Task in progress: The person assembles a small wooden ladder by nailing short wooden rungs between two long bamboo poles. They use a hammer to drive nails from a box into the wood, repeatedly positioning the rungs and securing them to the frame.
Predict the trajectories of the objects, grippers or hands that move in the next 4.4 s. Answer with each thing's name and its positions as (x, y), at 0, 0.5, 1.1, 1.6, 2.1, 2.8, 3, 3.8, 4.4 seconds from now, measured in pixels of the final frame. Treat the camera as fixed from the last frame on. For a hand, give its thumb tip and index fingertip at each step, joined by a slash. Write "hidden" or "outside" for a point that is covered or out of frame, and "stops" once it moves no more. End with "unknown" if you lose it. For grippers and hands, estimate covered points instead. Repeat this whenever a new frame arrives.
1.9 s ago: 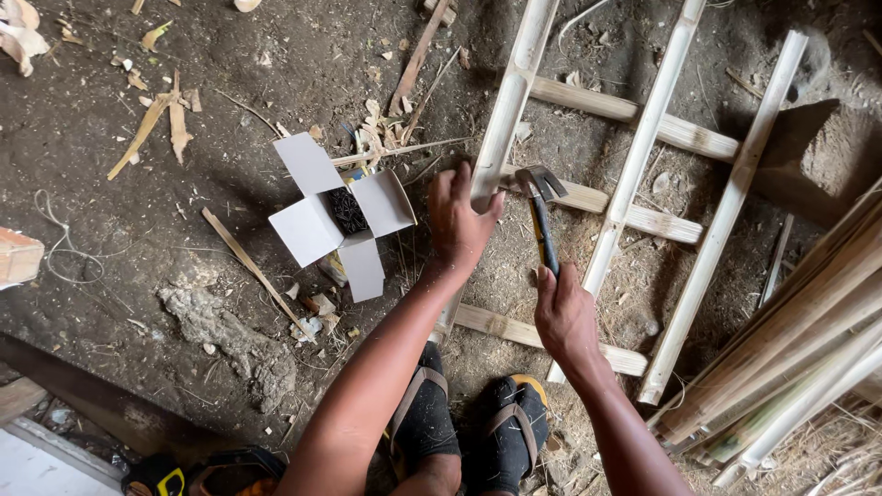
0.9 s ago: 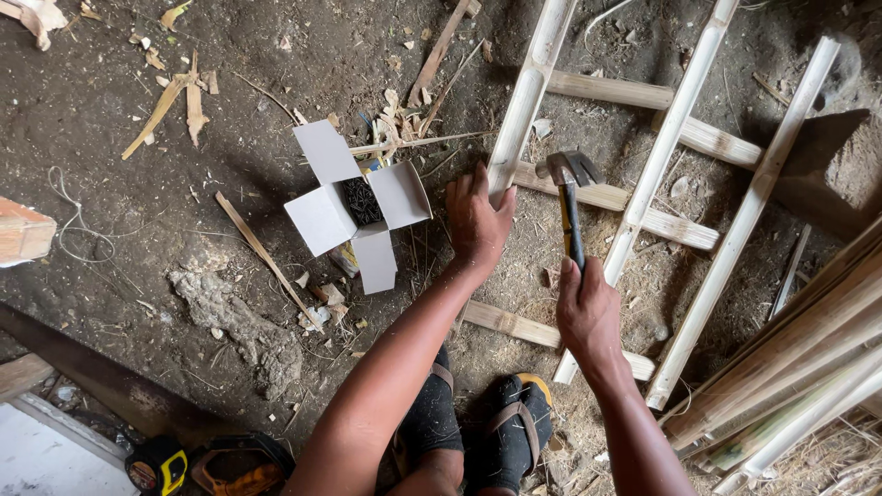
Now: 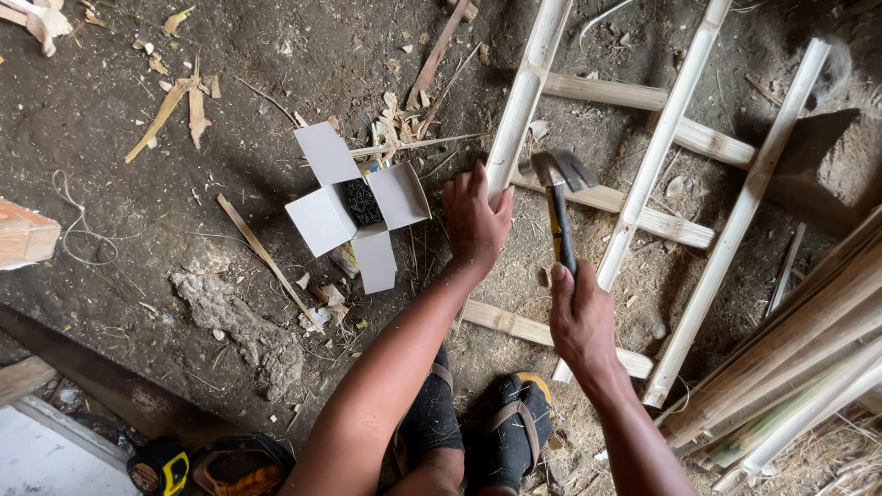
claw hammer with yellow and black handle: (561, 226) (574, 219) (539, 222) (487, 246) (438, 251) (571, 275) stops
left hand: (510, 189)/(476, 162) (510, 187)/(474, 161) (508, 188)/(474, 163) (381, 221)/(383, 203) (365, 204)/(359, 207) (517, 160)/(518, 147) (522, 129)/(530, 115) (521, 99)/(526, 86) (514, 77)/(517, 70)
right hand: (563, 270)/(559, 286) (574, 276)/(565, 279) (545, 255)/(553, 274) (497, 295)/(503, 315) (448, 292)/(464, 308) (577, 306)/(592, 309) (586, 272)/(613, 259) (602, 105)/(600, 74) (590, 290)/(595, 273)

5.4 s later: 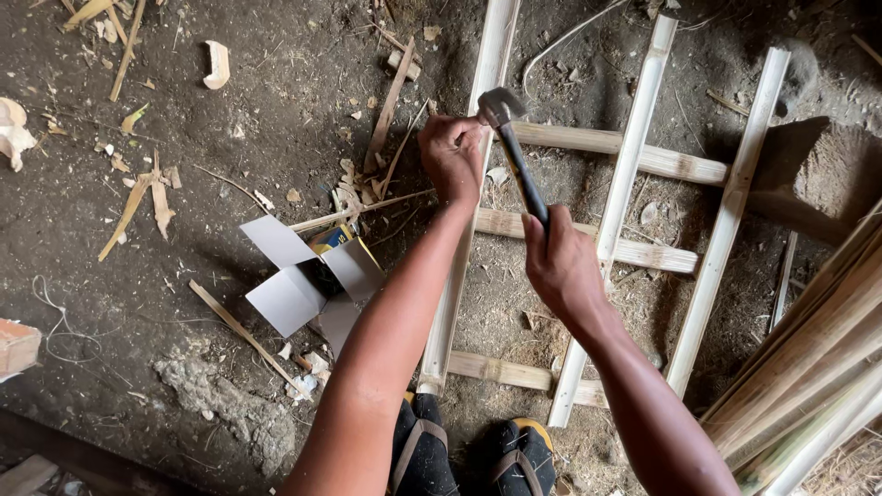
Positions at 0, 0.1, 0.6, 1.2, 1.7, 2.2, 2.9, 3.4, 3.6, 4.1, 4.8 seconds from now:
claw hammer with yellow and black handle: (526, 183) (534, 174) (547, 192) (548, 192) (547, 191) (546, 192) (567, 176) (576, 198) (549, 180) (541, 194) (519, 287)
left hand: (478, 124)/(477, 126) (480, 127)/(480, 126) (490, 141)/(466, 128) (497, 146)/(477, 145) (497, 146)/(472, 141) (498, 146)/(468, 137) (496, 144)/(460, 130) (492, 146)/(457, 129) (494, 145)/(462, 131) (493, 152)/(469, 144) (454, 216)/(439, 194)
right hand: (532, 223)/(537, 241) (539, 221)/(544, 236) (548, 229)/(549, 249) (548, 230)/(550, 250) (546, 230)/(548, 247) (542, 230)/(549, 248) (563, 236)/(557, 248) (564, 246)/(560, 239) (555, 215)/(567, 232) (552, 225)/(566, 240) (528, 336)/(550, 321)

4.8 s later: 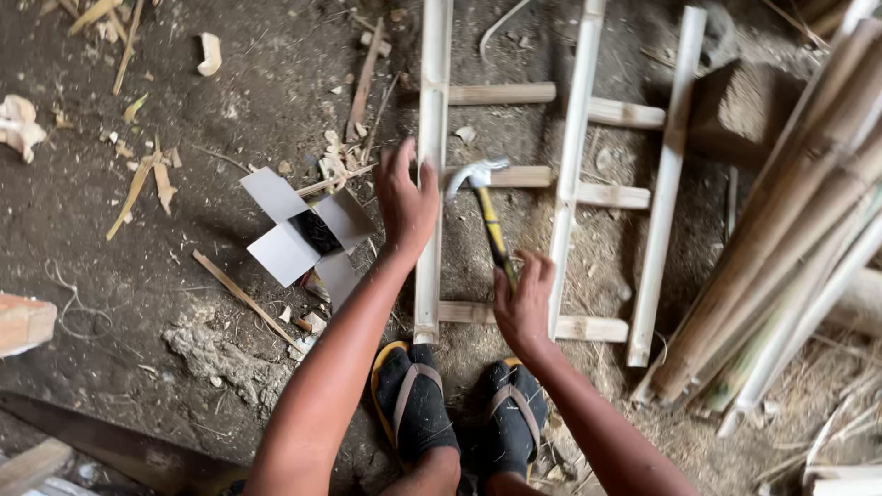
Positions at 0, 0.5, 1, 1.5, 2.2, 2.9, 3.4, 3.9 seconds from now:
small assembled bamboo ladder: (615, 196) (659, 197) outside outside outside stops
long split bamboo pole: hidden hidden hidden hidden (826, 276) (686, 191) (567, 185) (520, 174)
left hand: (427, 161)/(412, 144) (669, 326)/(701, 305) outside outside (709, 382)/(722, 353) (664, 293)/(661, 281) (488, 235)/(503, 221) (458, 229)/(453, 203)
right hand: (504, 270)/(522, 254) (618, 320)/(624, 302) outside outside (773, 389)/(769, 397) (659, 337)/(597, 334) (647, 202)/(628, 152) (540, 285)/(537, 286)

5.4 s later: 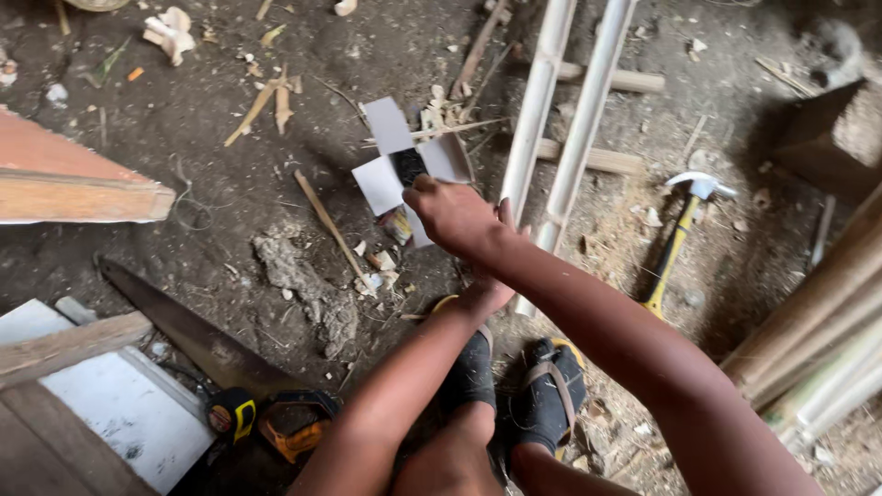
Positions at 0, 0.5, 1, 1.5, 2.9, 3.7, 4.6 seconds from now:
long split bamboo pole: (577, 145) (591, 144) (591, 144) (561, 137) (560, 152) stops
left hand: (529, 238)/(507, 208) (520, 224)/(508, 205) (521, 221)/(512, 203) (545, 229)/(549, 184) (548, 252)/(552, 188) stops
right hand: (424, 204)/(414, 196) (401, 165)/(410, 185) (586, 229)/(590, 226) (567, 262)/(560, 256) (557, 302)/(553, 304) (548, 293)/(547, 293) (553, 297)/(546, 301)

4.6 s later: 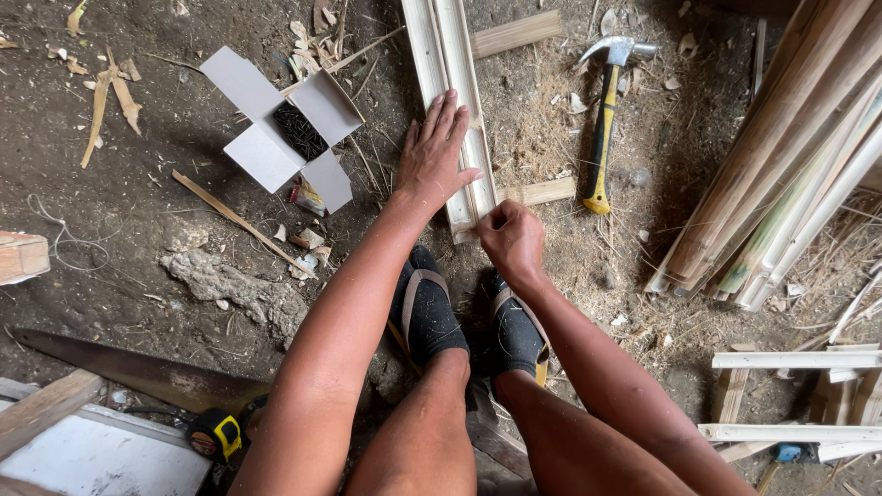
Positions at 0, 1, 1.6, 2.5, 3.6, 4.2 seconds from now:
claw hammer with yellow and black handle: (605, 121) (605, 121) (605, 121) (642, 220) (610, 240) (595, 176)
long split bamboo pole: (459, 62) (467, 60) (555, 42) stops
left hand: (479, 179)/(463, 106) (484, 166)/(486, 168) (528, 147)/(530, 149) (564, 188)/(558, 193) (559, 189)/(558, 194) (558, 151)/(544, 167)
right hand: (493, 222)/(488, 228) (498, 218)/(507, 226) (570, 204)/(563, 206) (623, 259)/(620, 251) (602, 270)/(602, 287) (574, 207)/(580, 209)

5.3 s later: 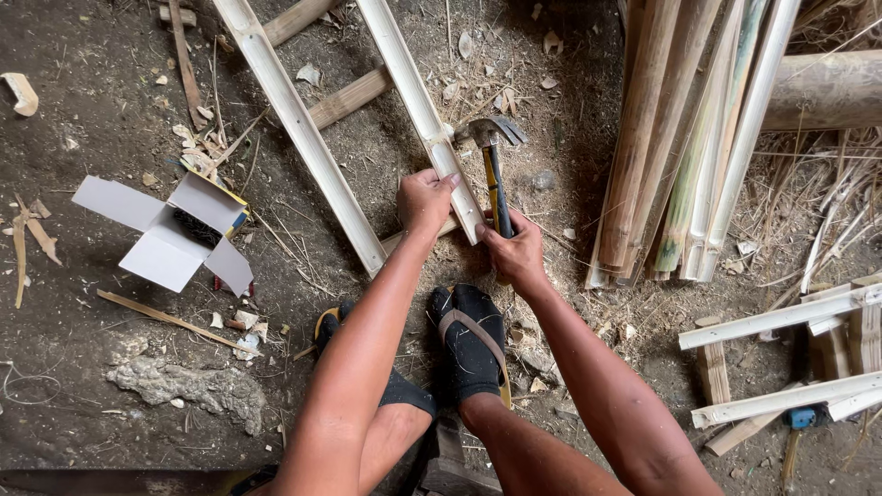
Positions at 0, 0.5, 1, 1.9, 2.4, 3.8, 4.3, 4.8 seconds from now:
claw hammer with yellow and black handle: (496, 187) (519, 231) (574, 260) (546, 262) (513, 260) (522, 231) stops
split bamboo rail with short rungs: (296, 118) (296, 118) (296, 118) (296, 118) (296, 118) (246, 108) (445, 73) (481, 104)
long split bamboo pole: (405, 77) (404, 75) (405, 76) (406, 76) (410, 71) (232, 125) (275, 111) (322, 134)
short flat bamboo rung: (298, 18) (298, 18) (298, 18) (298, 18) (298, 18) hidden outside outside
left hand: (455, 177)/(450, 184) (456, 178)/(441, 192) (454, 179)/(441, 194) (459, 179)/(446, 194) (460, 178)/(448, 191) (268, 70)/(231, 75) (261, 101)/(303, 94) (300, 109)/(340, 120)
right hand: (478, 229)/(482, 222) (517, 262)/(519, 267) (569, 308)/(562, 314) (540, 298)/(537, 309) (519, 291)/(521, 300) (364, 294)/(343, 256) (455, 100)/(435, 119) (496, 121)/(470, 142)

